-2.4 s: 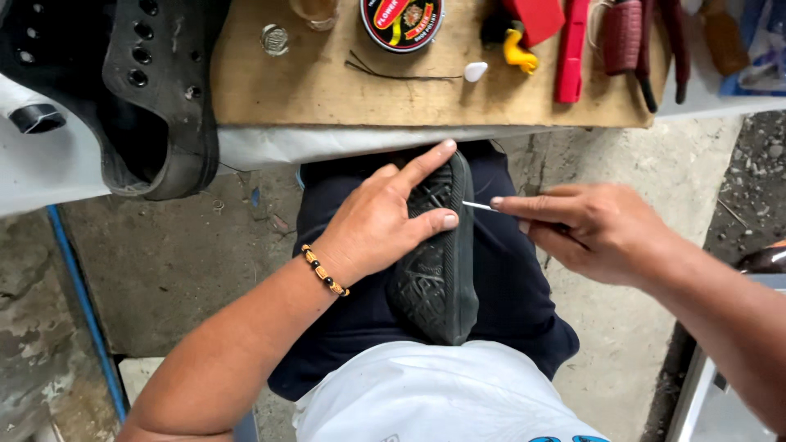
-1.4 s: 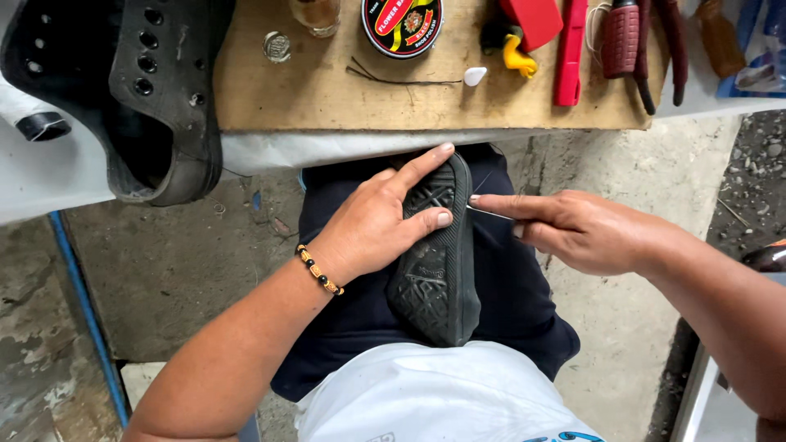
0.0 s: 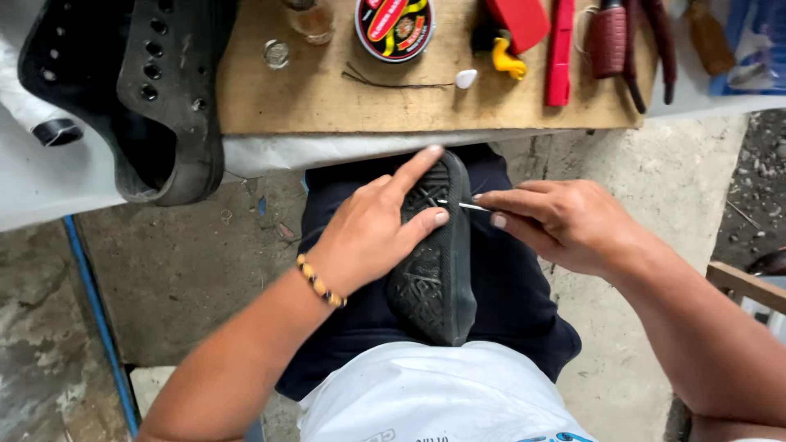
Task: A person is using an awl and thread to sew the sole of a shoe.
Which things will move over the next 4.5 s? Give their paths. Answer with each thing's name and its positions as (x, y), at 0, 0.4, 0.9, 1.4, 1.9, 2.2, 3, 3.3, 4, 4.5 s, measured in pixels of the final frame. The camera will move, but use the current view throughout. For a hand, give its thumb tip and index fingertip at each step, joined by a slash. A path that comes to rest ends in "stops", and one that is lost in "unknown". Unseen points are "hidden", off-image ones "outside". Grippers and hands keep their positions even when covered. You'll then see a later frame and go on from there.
wooden-handled sewing awl: (494, 211) (479, 207) (478, 206) (491, 212) (490, 213) (491, 214) (491, 213) (493, 212) (501, 209) (480, 210)
thin black sewing thread: hidden (321, 147) (408, 218) (436, 203) (443, 229) (432, 201) (431, 198) (442, 201) hidden hidden
left hand: (439, 217)/(436, 148) (384, 199)/(393, 174) (418, 227)/(427, 230) (438, 216)/(438, 192) (436, 239)/(448, 238) (428, 208)/(437, 178) (423, 206)/(430, 176) (433, 218)/(452, 188) (435, 211)/(453, 194) (461, 239)/(465, 159)
right hand: (497, 213)/(474, 198) (484, 218)/(479, 204) (480, 212)/(484, 204) (458, 212)/(476, 207) (461, 214)/(472, 206) (460, 213)/(473, 208) (458, 211)/(472, 204) (459, 209)/(473, 206) (465, 209)/(511, 214) (481, 218)/(472, 221)

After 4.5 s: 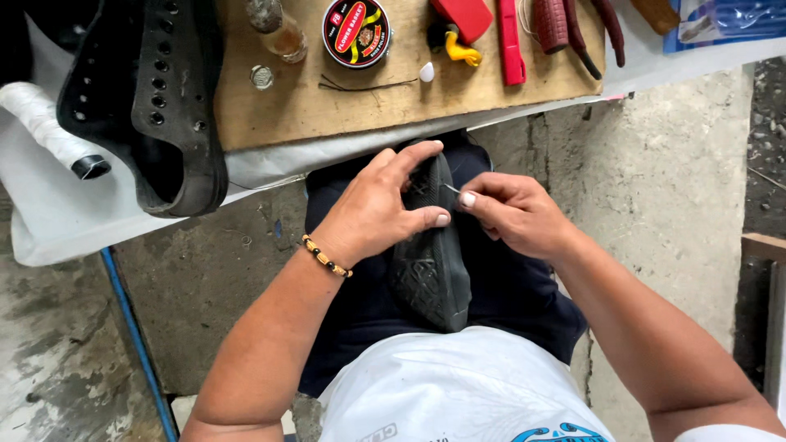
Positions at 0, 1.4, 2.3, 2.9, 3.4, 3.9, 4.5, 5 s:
wooden-handled sewing awl: (462, 193) (491, 191) (472, 179) (481, 190) (551, 213) (483, 201) (471, 191) (461, 183)
thin black sewing thread: hidden hidden hidden (289, 171) (471, 128) (443, 183) hidden hidden
left hand: (445, 220)/(440, 147) (441, 218)/(428, 146) (345, 164)/(329, 114) (418, 190)/(429, 161) (405, 203)/(412, 177) (410, 208)/(382, 231) (409, 207)/(413, 188) (411, 202)/(403, 195)
right hand: (464, 200)/(457, 204) (486, 194)/(485, 189) (483, 182)/(476, 178) (487, 192)/(476, 186) (559, 179)/(537, 163) (475, 197)/(490, 226) (442, 204)/(455, 175) (428, 205)/(468, 194)

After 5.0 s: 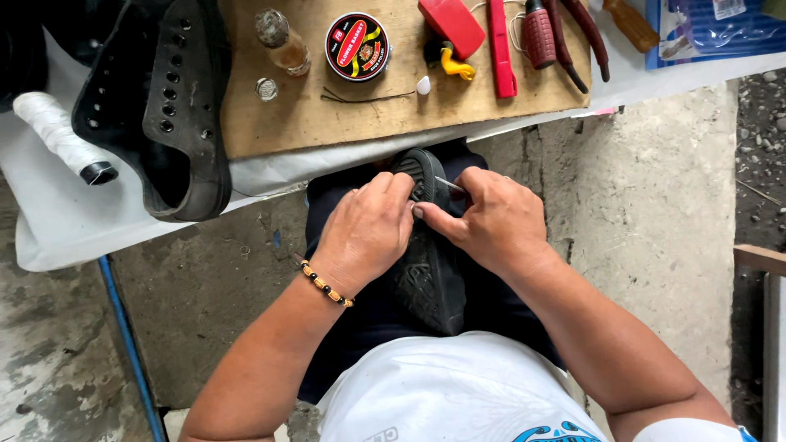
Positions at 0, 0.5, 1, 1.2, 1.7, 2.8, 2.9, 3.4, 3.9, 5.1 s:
wooden-handled sewing awl: (458, 189) (451, 189) (502, 190) (518, 179) (487, 221) (477, 211) (477, 211) (472, 208) (490, 204) (464, 200)
thin black sewing thread: hidden (296, 187) (316, 184) (346, 155) (347, 157) (347, 157) (347, 157) (347, 157) (347, 157) hidden
left hand: (409, 207)/(402, 200) (383, 194)/(354, 193) (348, 183)/(320, 178) (398, 213)/(372, 176) (431, 222)/(414, 149) (431, 220)/(416, 152) (431, 218)/(415, 152) (432, 221)/(417, 152) (397, 216)/(383, 154) (407, 215)/(420, 193)
right hand: (426, 209)/(464, 200) (422, 208)/(459, 206) (484, 183)/(483, 163) (504, 183)/(496, 162) (493, 227)/(473, 202) (496, 220)/(464, 204) (497, 219)/(463, 204) (487, 214)/(453, 200) (486, 221)/(477, 145) (438, 210)/(463, 200)

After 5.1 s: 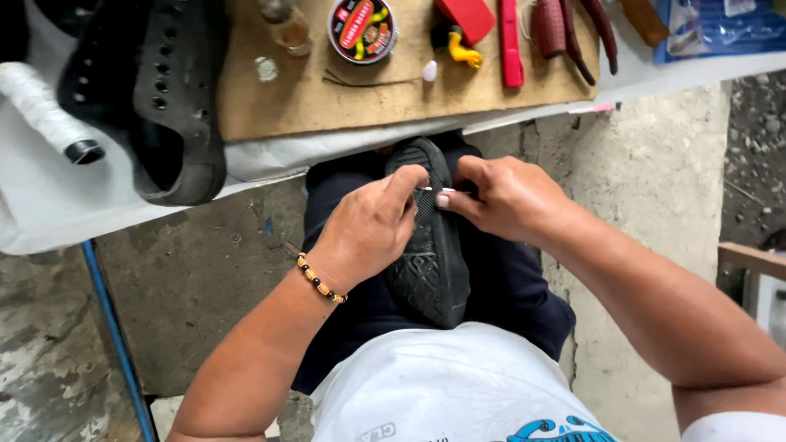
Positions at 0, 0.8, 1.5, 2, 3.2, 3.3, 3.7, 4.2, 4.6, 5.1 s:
wooden-handled sewing awl: (467, 192) (470, 199) (519, 197) (476, 199) (471, 204) (477, 197) (487, 191) (536, 226) (533, 214) (524, 230)
thin black sewing thread: hidden hidden hidden hidden hidden hidden (298, 162) (451, 186) (459, 183) (452, 211)
left hand: (408, 206)/(423, 183) (435, 214)/(422, 159) (448, 222)/(443, 155) (449, 220)/(446, 152) (314, 135)/(294, 149) (347, 156)/(333, 125) (403, 185)/(409, 154) (412, 194)/(428, 167) (411, 188)/(412, 182) (423, 231)/(413, 246)
right hand: (440, 201)/(465, 192) (463, 207)/(474, 198) (523, 206)/(529, 178) (479, 202)/(462, 193) (448, 215)/(459, 182) (478, 207)/(474, 191) (488, 190)/(481, 187) (530, 198)/(512, 185) (520, 190)/(510, 157) (528, 201)/(532, 231)

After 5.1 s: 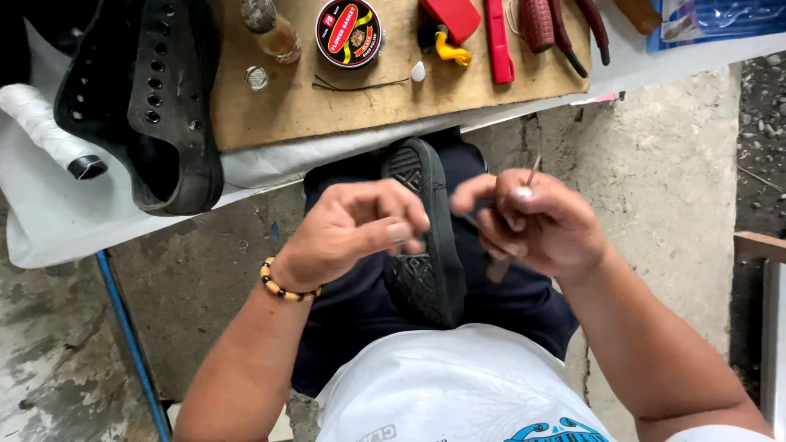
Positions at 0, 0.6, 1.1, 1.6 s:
wooden-handled sewing awl: (512, 225) (457, 185) (454, 186) (524, 203)
left hand: (410, 230)/(401, 245) (412, 204)/(398, 189) (375, 186)/(353, 189) (415, 218)/(385, 150)
right hand: (515, 196)/(520, 225) (421, 209)/(463, 206) (423, 211)/(456, 205) (532, 186)/(512, 157)

